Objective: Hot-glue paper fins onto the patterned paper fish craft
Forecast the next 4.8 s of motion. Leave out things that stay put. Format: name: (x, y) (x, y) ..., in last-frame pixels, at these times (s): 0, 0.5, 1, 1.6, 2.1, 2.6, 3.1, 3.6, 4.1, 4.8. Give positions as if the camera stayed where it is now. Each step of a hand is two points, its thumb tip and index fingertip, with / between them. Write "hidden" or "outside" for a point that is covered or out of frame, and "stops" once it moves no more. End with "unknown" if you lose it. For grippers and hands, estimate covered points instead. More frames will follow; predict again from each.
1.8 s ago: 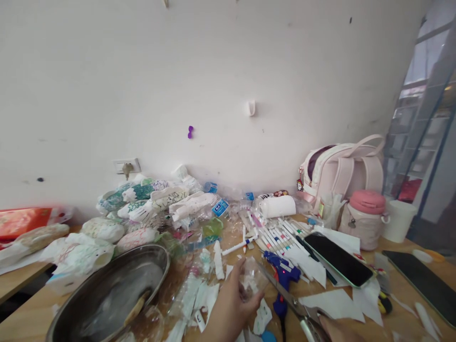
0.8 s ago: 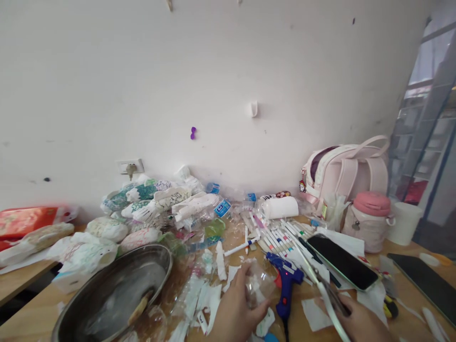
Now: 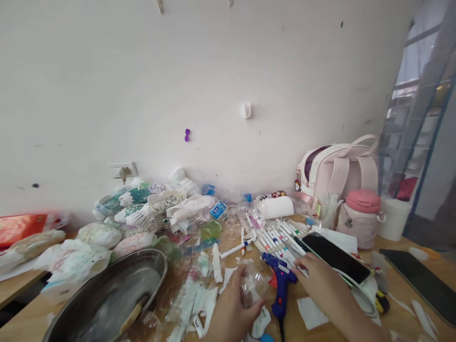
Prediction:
clear cut plastic bottle top: (254, 284) (253, 285) (255, 286) (257, 289) (258, 292) (256, 285) (255, 286) (250, 286) (249, 284) (247, 284)
left hand: (256, 301)/(244, 266) (256, 302)/(244, 267) (257, 304)/(245, 267) (259, 307)/(248, 271) (264, 308)/(252, 276) (256, 293)/(263, 278) (251, 288)/(259, 279) (242, 276)/(254, 276) (241, 276)/(251, 276) (235, 275)/(252, 272)
right hand: (296, 266)/(294, 268) (284, 259)/(284, 263) (283, 261)/(282, 262) (290, 257)/(287, 261) (282, 259)/(277, 262) (271, 270)/(266, 270) (271, 302)/(264, 275) (265, 292)/(267, 275) (265, 289)/(269, 284) (265, 290)/(263, 293)

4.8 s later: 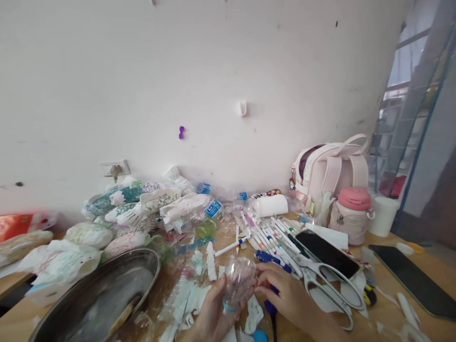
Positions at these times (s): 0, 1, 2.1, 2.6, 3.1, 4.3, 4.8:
right hand: (258, 287)/(256, 290) (263, 273)/(256, 276) (268, 253)/(269, 262) (265, 248)/(267, 259) (264, 249)/(267, 256) stops

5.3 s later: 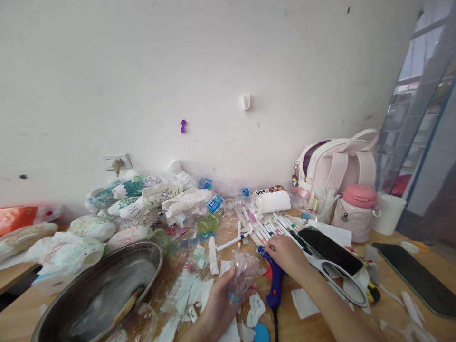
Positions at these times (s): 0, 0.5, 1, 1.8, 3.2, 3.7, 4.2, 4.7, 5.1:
right hand: (267, 245)/(267, 252) (272, 240)/(271, 247) (268, 243)/(268, 249) (262, 242)/(262, 246) (253, 264)/(247, 267) (268, 246)/(266, 252) (272, 246)/(272, 252) (271, 248)/(270, 254) (269, 249)/(267, 254)

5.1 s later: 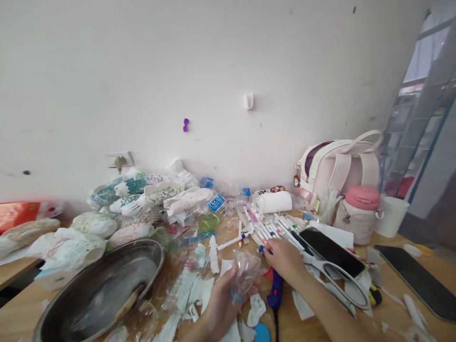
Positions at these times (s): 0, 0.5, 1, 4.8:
clear cut plastic bottle top: (245, 274) (245, 274) (245, 274) (236, 263)
left hand: (239, 267)/(251, 266) (238, 266)/(250, 265) (239, 267)/(251, 265) (233, 256)/(243, 271)

